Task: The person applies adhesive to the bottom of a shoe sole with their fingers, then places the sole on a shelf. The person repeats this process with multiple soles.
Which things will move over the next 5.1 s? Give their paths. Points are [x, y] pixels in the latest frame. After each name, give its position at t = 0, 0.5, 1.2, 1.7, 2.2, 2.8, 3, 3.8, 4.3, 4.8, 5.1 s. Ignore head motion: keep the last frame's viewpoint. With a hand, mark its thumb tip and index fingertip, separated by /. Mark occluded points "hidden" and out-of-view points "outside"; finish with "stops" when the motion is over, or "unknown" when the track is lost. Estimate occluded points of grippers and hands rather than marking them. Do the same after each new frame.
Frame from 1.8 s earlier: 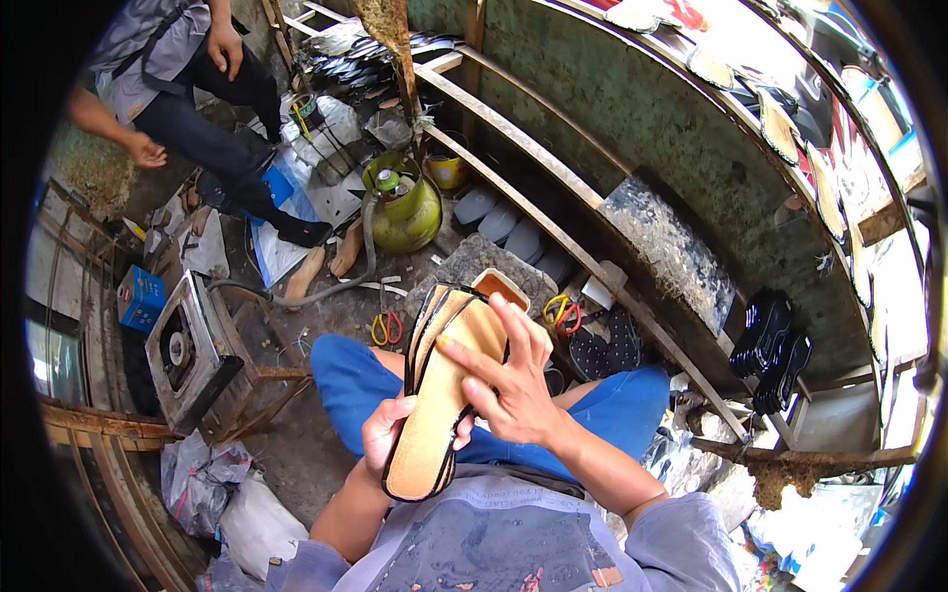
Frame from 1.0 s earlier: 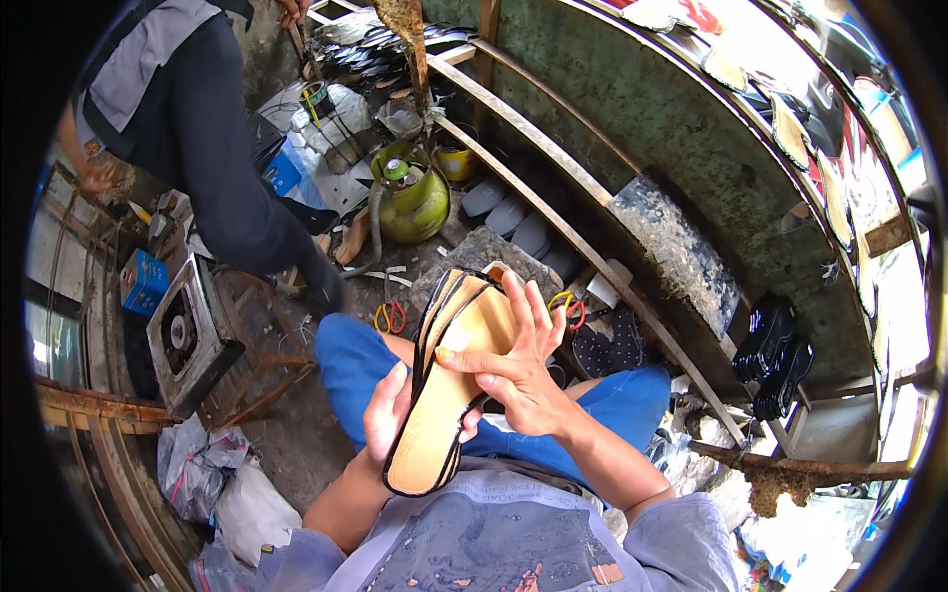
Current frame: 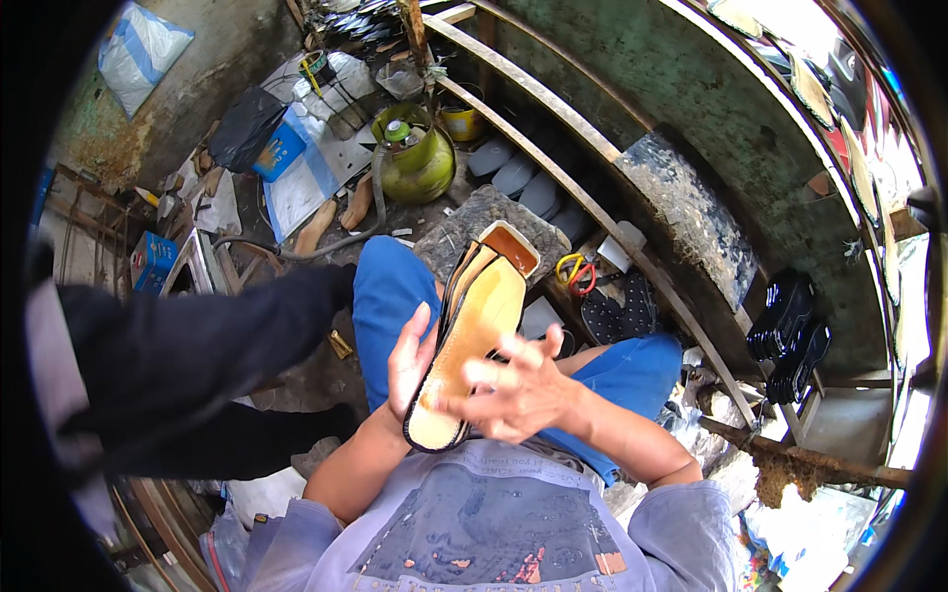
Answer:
tan shoe sole with black edge: [467, 349] [402, 324] [405, 350] [414, 346] [415, 350] [426, 347] [423, 344] [436, 342] [438, 331] [408, 307] [399, 302]
tan shoe sole with black edge: [458, 296] [419, 361] [388, 311] [396, 306] [397, 306] [404, 306] [401, 297] [418, 296] [419, 280] [381, 298] [363, 293]
tan shoe sole with black edge: hidden hidden hidden [384, 299] [385, 300] [393, 300] [391, 293] [408, 290] [386, 293] [367, 295] [348, 289]
left hand: [418, 307]/[485, 298] [370, 305]/[409, 287] [364, 345]/[417, 322] [367, 343]/[429, 321] [368, 346]/[434, 326] [387, 337]/[440, 327] [384, 338]/[442, 324] [406, 323]/[451, 314] [411, 314]/[463, 313] [387, 312]/[414, 286] [363, 310]/[394, 279]
right hand: [468, 412]/[434, 398] [525, 269]/[525, 260] [514, 263]/[528, 268] [475, 364]/[454, 330] [499, 322]/[479, 297] [458, 394]/[431, 377] [500, 323]/[482, 294] [476, 391]/[432, 375] [474, 423]/[435, 420] [418, 406]/[444, 313] [415, 383]/[429, 300]

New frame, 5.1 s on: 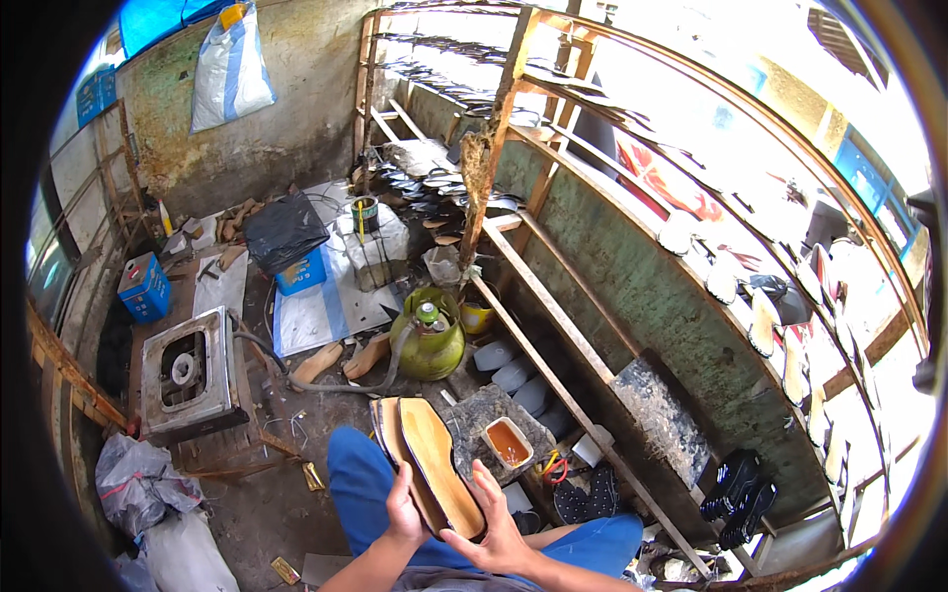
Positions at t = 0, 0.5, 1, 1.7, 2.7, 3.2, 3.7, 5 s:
tan shoe sole with black edge: [438, 468] [614, 187] [648, 196] hidden hidden hidden hidden hidden
tan shoe sole with black edge: [400, 451] [413, 465] [409, 464] [419, 504] [464, 507] [473, 512] [475, 513] [479, 503]
tan shoe sole with black edge: [387, 444] hidden hidden hidden [450, 479] [461, 484] [463, 484] [471, 474]
left hand: [399, 465]/[428, 447] [397, 453]/[423, 446] [395, 453]/[424, 446] [401, 490]/[439, 487] [434, 505]/[480, 502] [443, 512]/[489, 502] [449, 512]/[492, 502] [443, 482]/[492, 477]
right hand: [442, 531]/[478, 472] [576, 205]/[613, 170] [595, 191]/[652, 168] [519, 465]/[519, 458] [534, 489]/[514, 474] [514, 490]/[500, 464] [513, 483]/[495, 464] [474, 555]/[447, 544]

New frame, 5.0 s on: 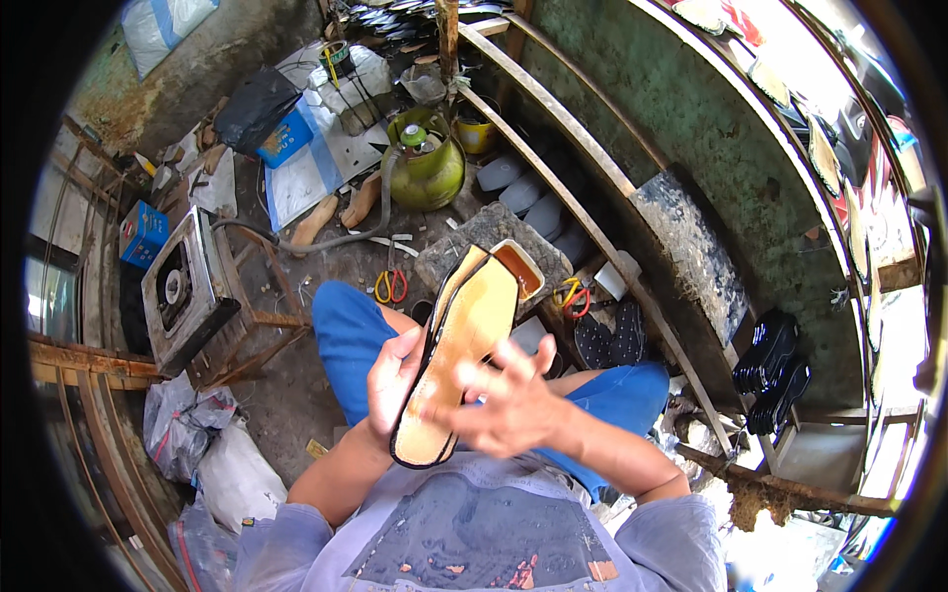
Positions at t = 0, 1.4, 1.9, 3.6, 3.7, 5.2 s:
tan shoe sole with black edge: [455, 358] [423, 355] [404, 364] [451, 363] [450, 363] [443, 343]
tan shoe sole with black edge: [441, 318] [406, 322] [387, 324] [432, 317] [431, 317] [428, 302]
left hand: [409, 332]/[468, 322] [386, 331]/[440, 320] [369, 350]/[417, 334] [399, 354]/[460, 352] [398, 353]/[457, 349] [413, 322]/[461, 320]
right hand: [459, 424]/[422, 415] [498, 321]/[488, 298] [530, 269]/[534, 268] [487, 399]/[468, 371] [484, 407]/[461, 382] [480, 408]/[451, 386]

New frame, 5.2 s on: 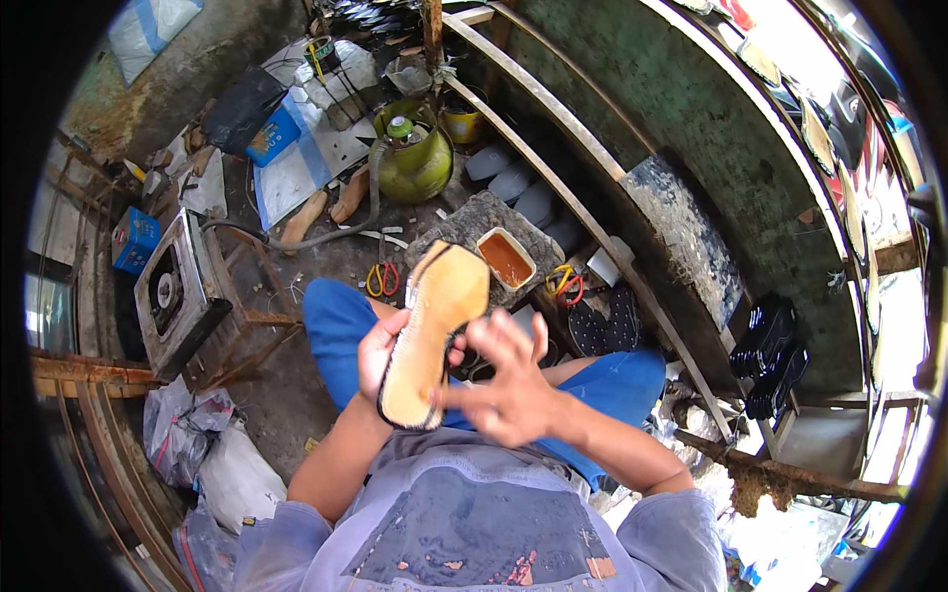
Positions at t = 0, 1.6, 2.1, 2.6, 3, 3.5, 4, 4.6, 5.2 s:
tan shoe sole with black edge: [432, 334] [442, 344] [401, 292] outside outside outside outside hidden hidden
tan shoe sole with black edge: [416, 293] [429, 301] [376, 282] [371, 292] [370, 282] [375, 289] [394, 362] [402, 360] [433, 358]
left hand: [402, 314]/[450, 310] [413, 324]/[459, 313] [369, 303]/[403, 278] [347, 280]/[377, 264] [352, 278]/[376, 259] [352, 283]/[377, 269] [366, 348]/[418, 324] [365, 344]/[414, 312] [390, 355]/[439, 303]
right hand: [473, 399]/[443, 378] [460, 376]/[437, 353] [404, 398]/[433, 305] [458, 28]/outside outside [470, 32]/outside [517, 279]/[517, 269] [517, 280]/[526, 273] [493, 354]/[483, 308]

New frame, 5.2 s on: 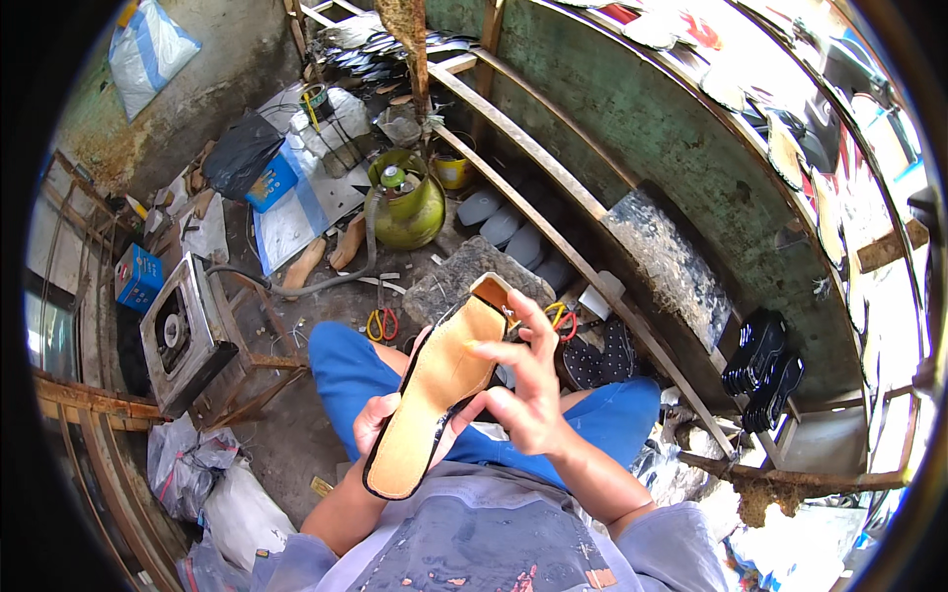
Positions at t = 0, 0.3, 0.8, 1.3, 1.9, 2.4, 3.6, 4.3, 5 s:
tan shoe sole with black edge: [431, 397] [434, 400] [435, 402] [439, 402] [443, 396] [418, 389] [402, 396] [404, 401] [409, 395]
left hand: [391, 395]/[435, 347] [395, 405]/[436, 341] [401, 408]/[437, 335] [401, 393]/[440, 336] [400, 374]/[461, 358] [390, 365]/[429, 345] [360, 387]/[402, 346] [353, 395]/[409, 354] [359, 387]/[417, 348]
right hand: [484, 391]/[474, 350] [477, 370]/[457, 333] [486, 359]/[466, 326] [477, 371]/[444, 351] [451, 455]/[412, 448] [468, 397]/[451, 383] [516, 362]/[492, 348] [490, 376]/[465, 351] [494, 381]/[471, 356]

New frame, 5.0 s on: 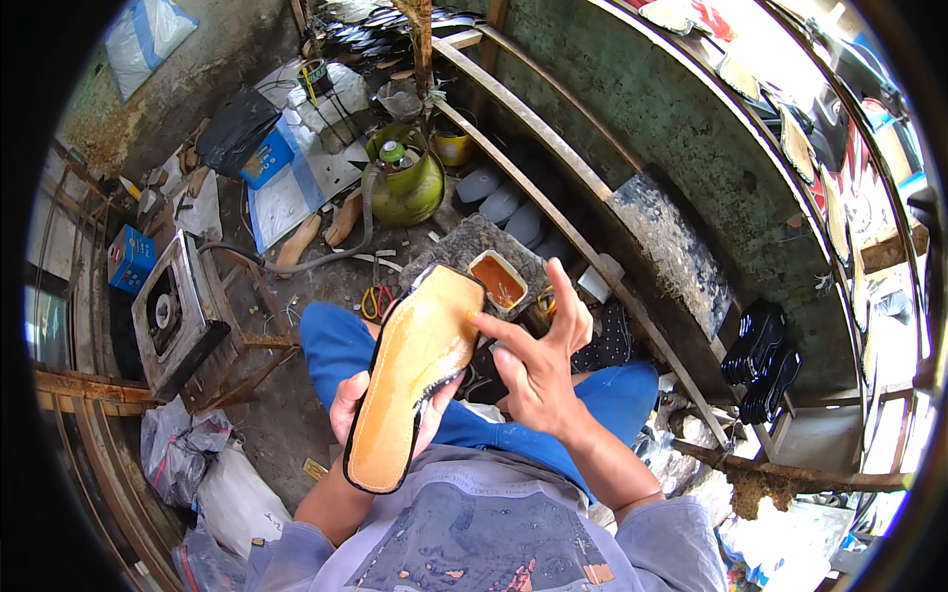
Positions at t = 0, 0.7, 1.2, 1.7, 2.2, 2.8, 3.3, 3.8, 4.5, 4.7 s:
tan shoe sole with black edge: [409, 376] [418, 376] [427, 372] [417, 354] [376, 282] outside outside outside stops
left hand: [356, 368]/[416, 326] [373, 363]/[423, 326] [387, 349]/[444, 327] [374, 333]/[427, 312] [338, 306]/[324, 256] [363, 235]/[384, 230] [366, 225]/[386, 222] [358, 247]/[374, 246] [365, 267]/[365, 265] [372, 270]/[377, 269]
right hand: [497, 363]/[473, 336] [461, 389]/[426, 364] [462, 439]/[427, 435] [449, 429]/[412, 415] [361, 392]/[388, 276] outside outside [518, 278]/[548, 244] [738, 343]/[788, 345] [745, 347]/[796, 348]

